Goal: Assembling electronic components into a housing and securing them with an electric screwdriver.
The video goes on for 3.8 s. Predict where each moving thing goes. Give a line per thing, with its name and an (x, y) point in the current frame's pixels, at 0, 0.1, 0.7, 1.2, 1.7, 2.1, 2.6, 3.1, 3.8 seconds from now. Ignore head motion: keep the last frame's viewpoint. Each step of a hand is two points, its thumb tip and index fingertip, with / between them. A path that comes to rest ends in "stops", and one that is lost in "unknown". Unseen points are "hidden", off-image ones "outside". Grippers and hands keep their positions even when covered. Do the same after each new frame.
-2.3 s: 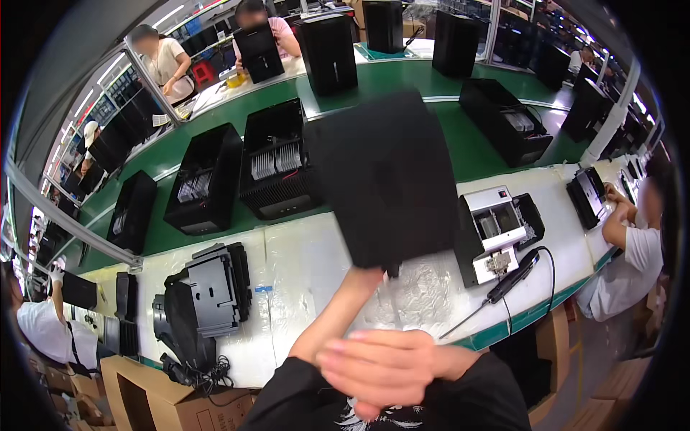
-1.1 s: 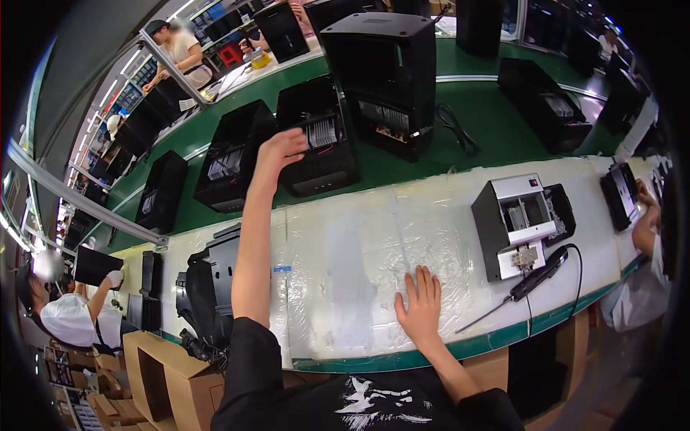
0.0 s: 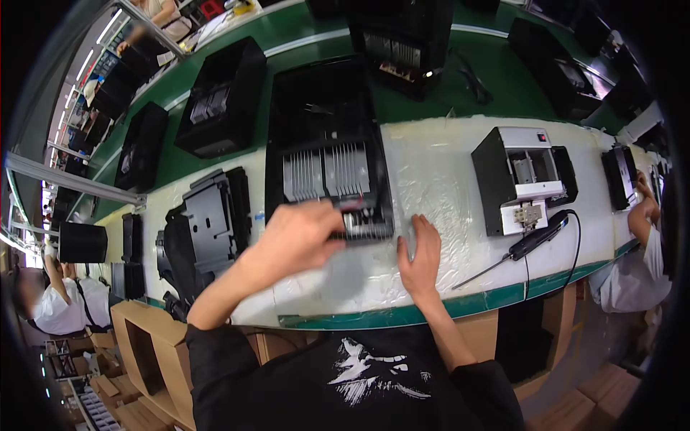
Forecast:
open black housing with silver heat sinks: (327, 153) (332, 203) (343, 235) (343, 212) stops
bundled black power cord: (329, 110) (329, 140) (327, 164) (313, 134) (538, 282) (469, 298) (458, 281) (459, 284) (440, 309)
left hand: (338, 245)/(333, 230) (346, 308)/(343, 300) (374, 350)/(383, 345) (390, 299)/(403, 278) (404, 289)/(408, 278) (416, 286)/(419, 269) (402, 285)/(403, 272) (401, 286)/(402, 276) (376, 283)/(377, 280)
right hand: (405, 239)/(415, 220) (417, 238)/(425, 219) (358, 191)/(342, 175) (354, 151)/(318, 128) (551, 280)/(572, 254) (455, 305)/(469, 284) (436, 277)/(442, 283) (433, 284)/(441, 284) (445, 256)/(438, 267)

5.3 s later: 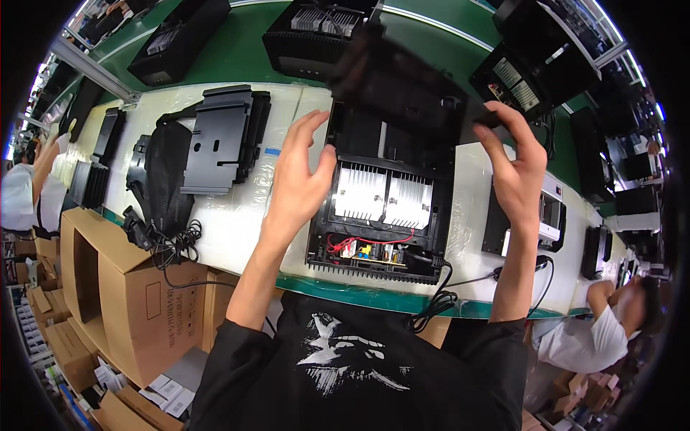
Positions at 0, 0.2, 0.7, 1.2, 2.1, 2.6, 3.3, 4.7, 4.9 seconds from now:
open black housing with silver heat sinks: (386, 175) (387, 173) (386, 171) (387, 171) (386, 168) (386, 168) (382, 173) (421, 203) (423, 202)
black plastic divider panel: (401, 88) (397, 102) (398, 117) (395, 121) (385, 139) (388, 143) (388, 143) (427, 176) (430, 169)
black electric screwdriver: (536, 264) (536, 264) (536, 264) (536, 264) (536, 264) (536, 264) (516, 271) (596, 287) (603, 230)
left hand: (329, 149)/(326, 117) (331, 151)/(328, 117) (329, 155)/(333, 111) (327, 155)/(328, 116) (326, 155)/(329, 113) (322, 163)/(324, 118) (317, 174)/(317, 119) (363, 212)/(360, 147) (368, 208)/(369, 144)
right hand: (482, 130)/(487, 106) (470, 136)/(471, 114) (465, 144)/(461, 122) (459, 142)/(454, 121) (428, 146)/(433, 139) (464, 169)/(468, 147) (524, 260)/(522, 274) (624, 330)/(614, 280) (636, 221)/(613, 205)

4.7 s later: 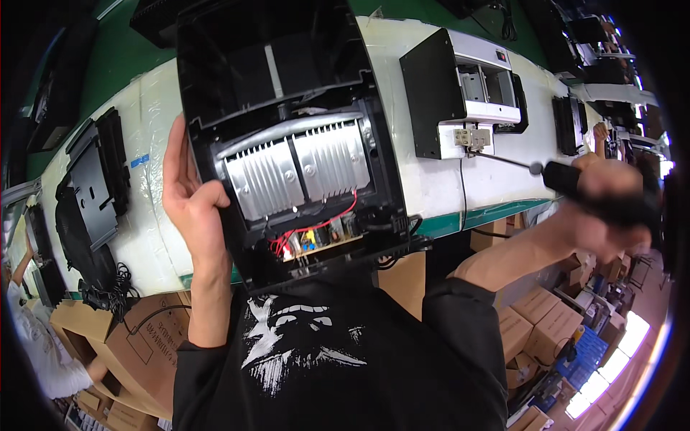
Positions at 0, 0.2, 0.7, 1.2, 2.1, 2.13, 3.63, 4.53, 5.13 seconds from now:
black electric screwdriver: (593, 192) (593, 110) (615, 218) (574, 362) (536, 325) (534, 325) (520, 303) (598, 277) (592, 139)
left hand: (217, 189)/(180, 118) (221, 181)/(190, 107) (227, 172)/(198, 106) (227, 172)/(196, 106) (224, 172)/(194, 105) (224, 172)/(194, 105) (223, 169)/(191, 105) (224, 176)/(194, 106) (222, 176)/(192, 106)
right hand: (641, 261)/(618, 184) (635, 99)/(593, 71) unknown

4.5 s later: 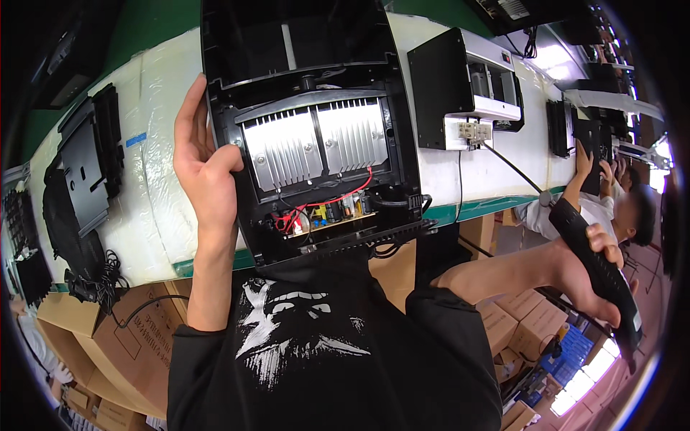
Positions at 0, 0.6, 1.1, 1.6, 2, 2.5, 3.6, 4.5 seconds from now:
open black housing with silver heat sinks: (309, 121) (309, 118) (312, 116) (299, 121) (298, 121) (297, 119) (287, 115) (268, 155)
black plastic divider panel: (302, 72) (302, 72) (301, 73) (284, 77) (283, 76) (283, 76) (283, 76) (272, 126)
black electric screwdriver: (593, 264) (592, 136) (607, 144) (553, 248) (376, 389) (348, 372) (310, 368) (580, 281)
left hand: (233, 154)/(205, 79) (231, 154)/(203, 78) (241, 146)/(214, 79) (241, 146)/(217, 82) (243, 143)/(218, 80) (248, 141)/(223, 79) (254, 140)/(226, 78) (170, 164)/(197, 79)
right hand: (601, 337)/(614, 262) (646, 162)/(601, 109) (658, 158)/(628, 101) unknown

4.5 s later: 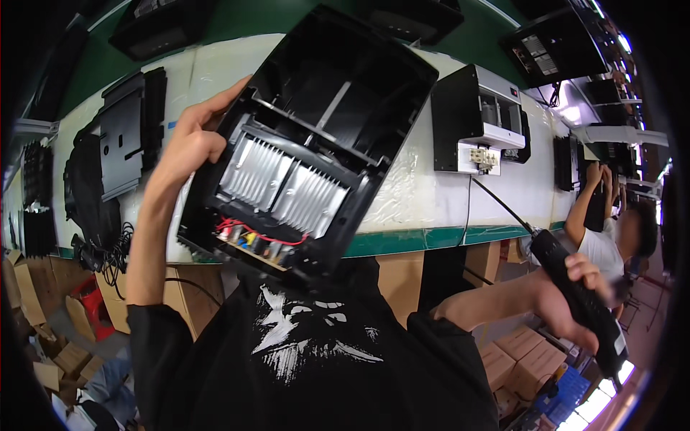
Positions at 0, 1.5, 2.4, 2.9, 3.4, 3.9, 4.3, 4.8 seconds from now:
open black housing with silver heat sinks: (304, 156) (317, 155) (312, 161) (311, 167) (320, 163) stops
black plastic divider panel: (315, 129) (323, 161) (317, 161) stops
black electric screwdriver: (577, 291) (613, 223) (552, 189) (484, 163) (479, 154) (491, 179) (470, 151) (487, 162)
bundled black power cord: hidden (182, 157) (191, 143) stops
left hand: (216, 146)/(252, 79) (281, 239)/(239, 172) (259, 259)/(230, 195) (253, 268)/(225, 202) (257, 264)/(229, 198) stops
right hand: (581, 361)/(613, 297) (655, 261)/(641, 198) unknown

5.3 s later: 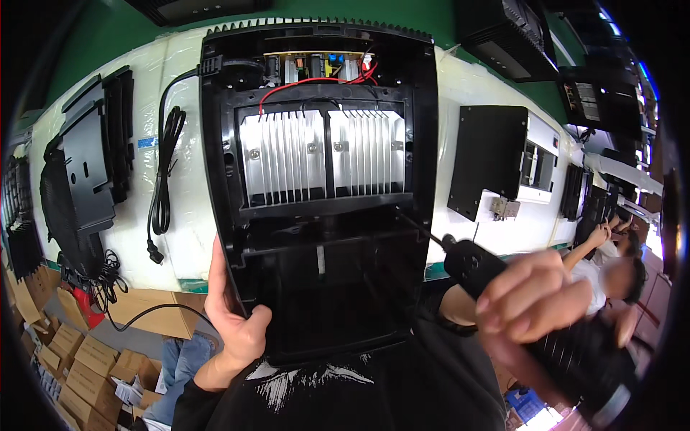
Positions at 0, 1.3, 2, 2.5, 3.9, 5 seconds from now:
open black housing with silver heat sinks: (321, 194) (319, 202) (323, 226) (312, 232) (308, 236) (310, 196)
black plastic divider panel: (321, 237) (321, 237) (301, 274) (263, 289) (263, 289) hidden
black electric screwdriver: (534, 318) (620, 212) (625, 381) outside outside outside
left hand: (256, 311)/(219, 234) (257, 302)/(220, 221) (263, 303)/(233, 229) (273, 309)/(250, 239) (273, 308)/(249, 238) (281, 303)/(255, 230)
right hand: (535, 413)/(629, 295) (656, 234)/(636, 185) unknown

